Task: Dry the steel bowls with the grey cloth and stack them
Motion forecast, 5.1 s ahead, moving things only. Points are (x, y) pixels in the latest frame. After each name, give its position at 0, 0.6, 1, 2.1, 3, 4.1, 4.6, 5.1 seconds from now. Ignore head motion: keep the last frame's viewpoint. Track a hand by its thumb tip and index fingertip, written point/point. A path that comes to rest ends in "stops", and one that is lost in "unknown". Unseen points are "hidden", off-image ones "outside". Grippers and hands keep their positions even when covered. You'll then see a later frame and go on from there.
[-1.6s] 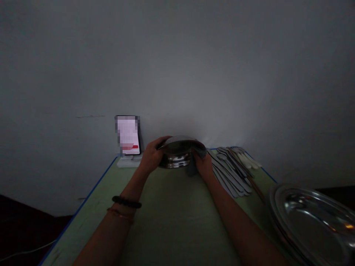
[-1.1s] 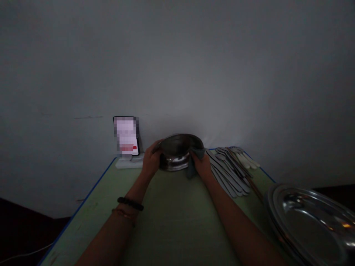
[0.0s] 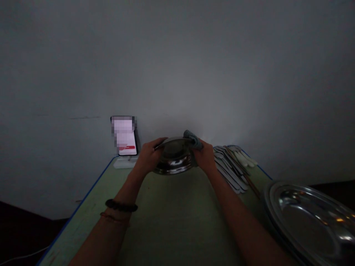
grey cloth: (194, 143) (195, 156) (191, 141) (194, 139) (193, 157) (193, 152) (194, 158) (186, 140)
left hand: (164, 147)/(171, 140) (163, 152)/(168, 147) (170, 149)/(170, 133) (169, 153)/(171, 141) (163, 153)/(167, 140) (169, 154)/(171, 139) (162, 149)/(164, 141) (174, 152)/(176, 141)
right hand: (190, 145)/(186, 141) (192, 149)/(191, 152) (190, 146)/(184, 141) (193, 145)/(188, 138) (191, 150)/(189, 153) (189, 150)/(186, 150) (188, 152)/(187, 153) (190, 144)/(180, 137)

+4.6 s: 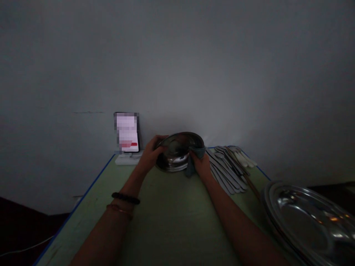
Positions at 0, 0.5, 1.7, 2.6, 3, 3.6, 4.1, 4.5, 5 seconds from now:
grey cloth: (195, 157) (189, 139) (195, 156) (183, 141) (192, 138) (192, 157) stops
left hand: (166, 147)/(167, 139) (178, 150)/(179, 139) (166, 146)/(172, 143) (177, 151)/(178, 143) (169, 147)/(175, 141) (160, 147)/(166, 145) (160, 148)/(158, 153) (160, 149)/(161, 154) (170, 154)/(166, 148)
right hand: (190, 150)/(189, 151) (194, 143)/(184, 136) (190, 151)/(189, 155) (194, 146)/(178, 136) (195, 145)/(187, 137) (188, 150)/(186, 152) (189, 150)/(188, 153) (189, 150)/(188, 151) (188, 150)/(188, 148)

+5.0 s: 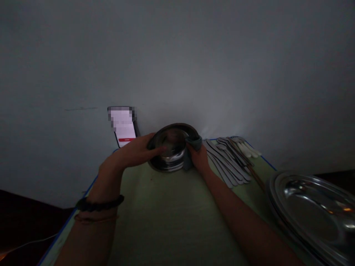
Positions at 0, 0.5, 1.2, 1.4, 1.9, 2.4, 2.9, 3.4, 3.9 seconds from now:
steel bowl: (173, 147) (176, 156) (174, 151) (175, 149) (177, 148) (178, 147) (177, 156) (172, 160) (172, 161)
grey cloth: (192, 148) (188, 133) (195, 144) (194, 151) (194, 151) (195, 149) (198, 144) (190, 142) (186, 135)
left hand: (167, 148)/(164, 142) (177, 148)/(177, 140) (163, 140)/(171, 135) (163, 139)/(169, 132) (163, 138)/(168, 132) (163, 139)/(168, 135) (165, 165)/(151, 145) (158, 164)/(150, 152) (159, 168)/(151, 153)
right hand: (187, 143)/(187, 141) (190, 139)/(183, 133) (191, 141)/(190, 141) (189, 145)/(187, 147) (188, 145)/(188, 149) (192, 142)/(189, 147) (196, 139)/(197, 136) (190, 139)/(186, 135) (180, 148)/(179, 139)

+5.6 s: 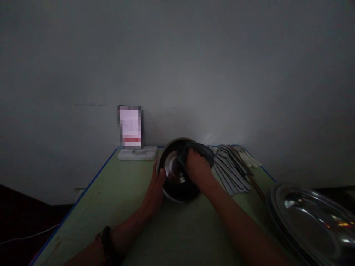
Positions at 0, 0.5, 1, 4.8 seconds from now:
steel bowl: (181, 170) (179, 169) (185, 171) (171, 158)
grey cloth: (197, 154) (168, 176) (184, 153) (181, 165)
left hand: (162, 167)/(164, 158) (153, 164)/(166, 161) (161, 165)/(168, 159) (150, 162)/(158, 154)
right hand: (188, 159)/(186, 157) (162, 177)/(157, 178) (178, 157)/(176, 153) (180, 175)/(183, 180)

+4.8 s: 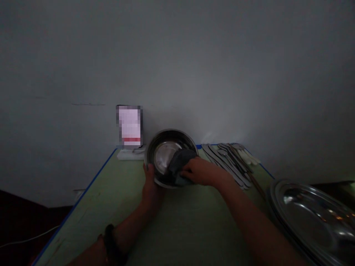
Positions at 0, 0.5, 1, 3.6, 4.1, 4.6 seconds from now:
grey cloth: (181, 164) (190, 142) (168, 162) (182, 152) (167, 177) (221, 121)
right hand: (180, 174)/(184, 179) (191, 157)/(178, 144) (162, 173)/(156, 156) (179, 169)/(178, 152) (167, 201)/(159, 185) (224, 116)/(214, 114)

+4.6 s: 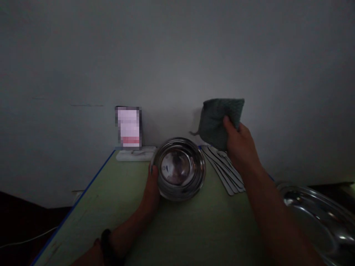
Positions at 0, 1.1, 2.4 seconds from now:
steel bowl: hidden (182, 176) (180, 155)
grey cloth: (220, 123) (190, 145) (187, 140)
right hand: (222, 118)/(213, 116) (186, 148)/(189, 146) (196, 144)/(187, 136)

